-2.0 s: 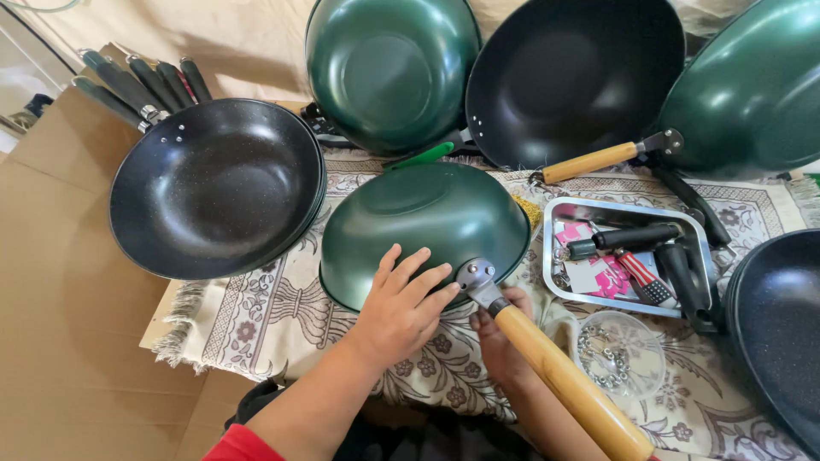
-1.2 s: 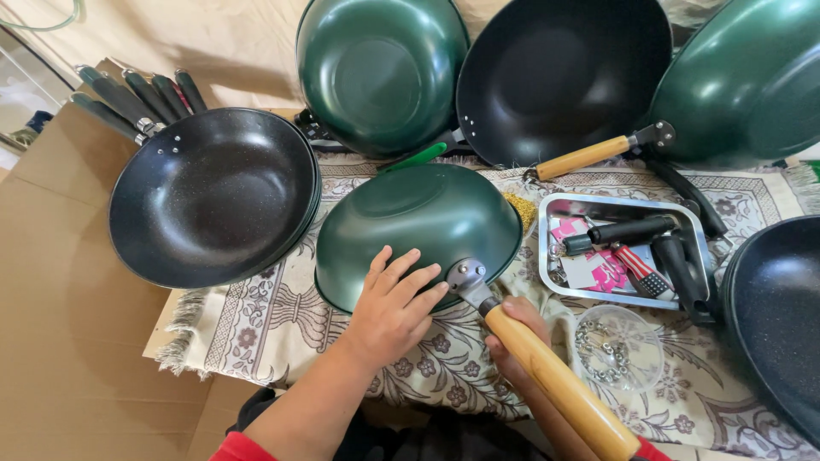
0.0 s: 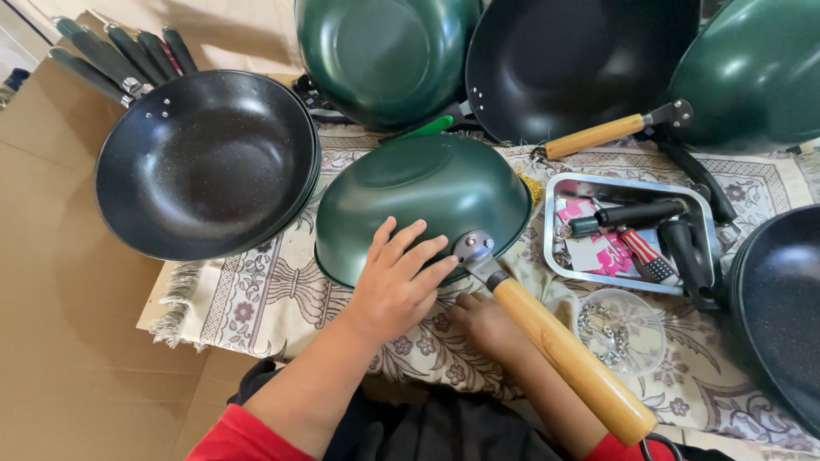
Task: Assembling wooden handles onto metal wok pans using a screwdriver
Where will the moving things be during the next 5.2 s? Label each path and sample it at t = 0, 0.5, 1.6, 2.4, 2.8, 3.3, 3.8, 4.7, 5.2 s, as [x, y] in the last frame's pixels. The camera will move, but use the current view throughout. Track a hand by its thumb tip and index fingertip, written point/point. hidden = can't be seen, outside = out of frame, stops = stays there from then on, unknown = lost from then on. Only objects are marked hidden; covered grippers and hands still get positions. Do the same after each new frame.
left hand: [432, 268]/[456, 261] [433, 268]/[456, 259] [439, 274]/[463, 263] [442, 275]/[466, 264] [444, 276]/[468, 266] [443, 275]/[467, 265] [440, 273]/[464, 261] [464, 269]/[452, 245] [468, 270]/[461, 252]
right hand: [460, 318]/[452, 315] [469, 309]/[458, 306] [466, 270]/[456, 270] [458, 259]/[452, 246] [454, 256]/[453, 235] [452, 255]/[458, 228] [466, 273]/[483, 236] [470, 271]/[483, 244] [552, 324]/[549, 312]

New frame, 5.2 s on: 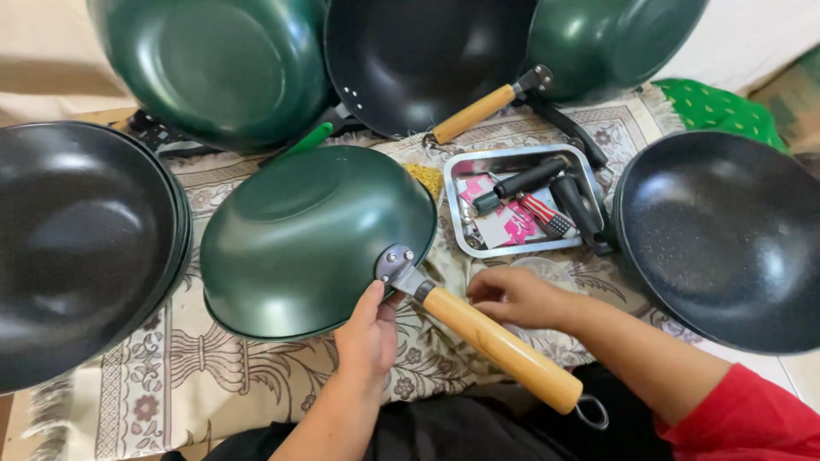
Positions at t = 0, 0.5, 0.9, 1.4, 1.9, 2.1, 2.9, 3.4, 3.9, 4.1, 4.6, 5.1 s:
green wok with wooden handle: [319, 242] [309, 239] [312, 238] [310, 238] [312, 238] [313, 237] [300, 238] [296, 241] [302, 236] [302, 237] [303, 236] [292, 239]
left hand: [379, 281]/[367, 265] [353, 286]/[349, 276] [357, 287]/[326, 263] [358, 289]/[324, 263] [371, 277]/[341, 261] [373, 275]/[347, 261] [384, 271]/[351, 246] [381, 270]/[354, 247] [384, 269]/[363, 249] [383, 268]/[362, 249] [383, 264]/[364, 245] [366, 265]/[351, 246]
right hand: [473, 307]/[468, 295] [548, 279]/[543, 281] [533, 300]/[538, 302] [525, 300]/[530, 296] [523, 293]/[533, 292] [507, 272]/[508, 272] [365, 267]/[374, 264] [362, 281]/[376, 275] [361, 283]/[374, 274] [357, 289]/[381, 275] [358, 287]/[385, 278] [351, 284]/[371, 270]

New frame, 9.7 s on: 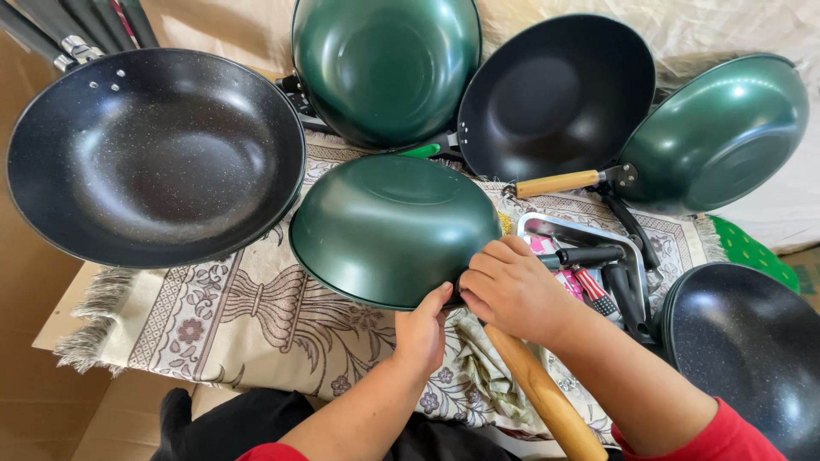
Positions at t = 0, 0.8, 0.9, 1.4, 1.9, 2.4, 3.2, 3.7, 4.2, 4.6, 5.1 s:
right hand: [457, 287]/[476, 288] [455, 290]/[476, 289] [458, 287]/[475, 288] [467, 280]/[480, 285] [479, 275]/[490, 289] [468, 283]/[484, 284] [475, 281]/[486, 291] [461, 282]/[474, 284] [501, 273]/[505, 270] [474, 281]/[480, 285] [471, 280]/[482, 289]

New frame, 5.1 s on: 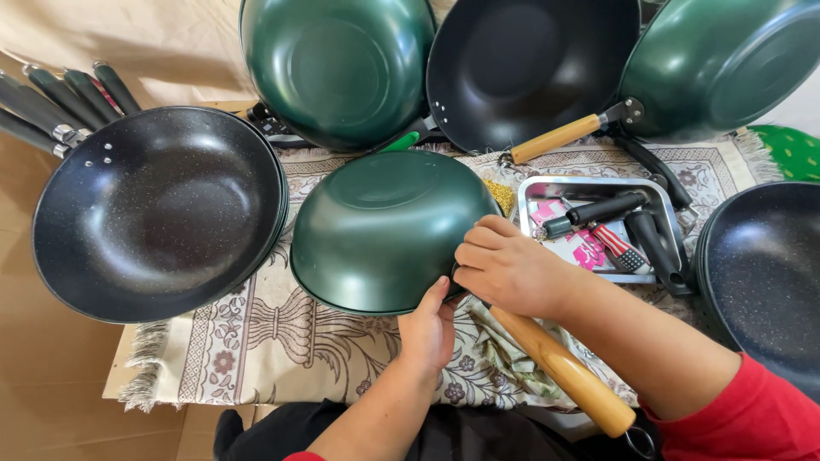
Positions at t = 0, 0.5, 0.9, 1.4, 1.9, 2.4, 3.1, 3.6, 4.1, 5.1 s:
green wok with wooden handle: [395, 232] [396, 233] [403, 235] [404, 243] [403, 244] [401, 246] stops
left hand: [445, 273]/[434, 255] [446, 279]/[429, 258] [454, 284]/[438, 265] [461, 294]/[455, 286] [460, 295]/[447, 278] [465, 296]/[464, 278] stops
right hand: [456, 272]/[474, 278] [491, 257]/[494, 255] [501, 273]/[500, 265] [496, 269]/[499, 269] [498, 272]/[490, 266] [490, 270]/[487, 272] [487, 268]/[484, 276] stops

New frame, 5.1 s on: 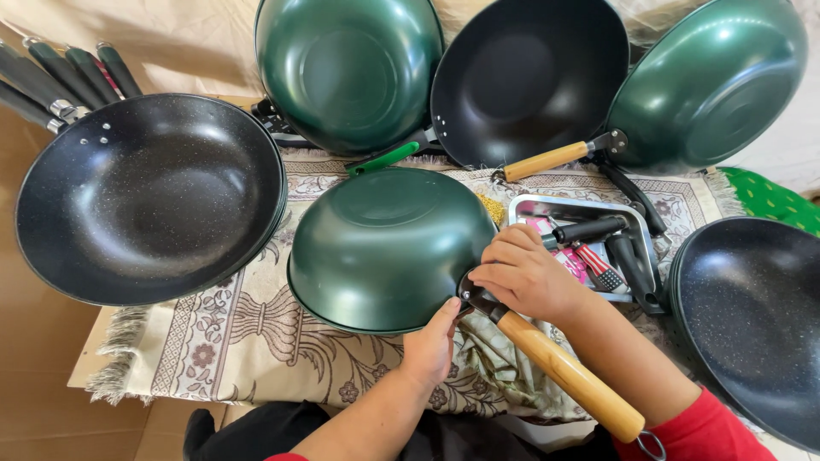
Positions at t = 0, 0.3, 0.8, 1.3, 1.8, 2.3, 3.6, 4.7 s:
green wok with wooden handle: [391, 251] [393, 250] [406, 253] [411, 260] [413, 263] [387, 250] [399, 278] [405, 297]
left hand: [455, 301]/[449, 279] [454, 301]/[454, 288] [467, 313]/[472, 314] [517, 383]/[526, 360] [470, 313]/[492, 295] [418, 299]/[438, 274] [275, 259]/[277, 242] [300, 286]/[278, 305]
right hand: [476, 276]/[471, 277] [488, 282]/[481, 268] [549, 361]/[516, 307] [536, 382]/[514, 326] [526, 391]/[511, 353] [510, 385]/[463, 340] [496, 254]/[499, 222] [583, 265]/[591, 249]

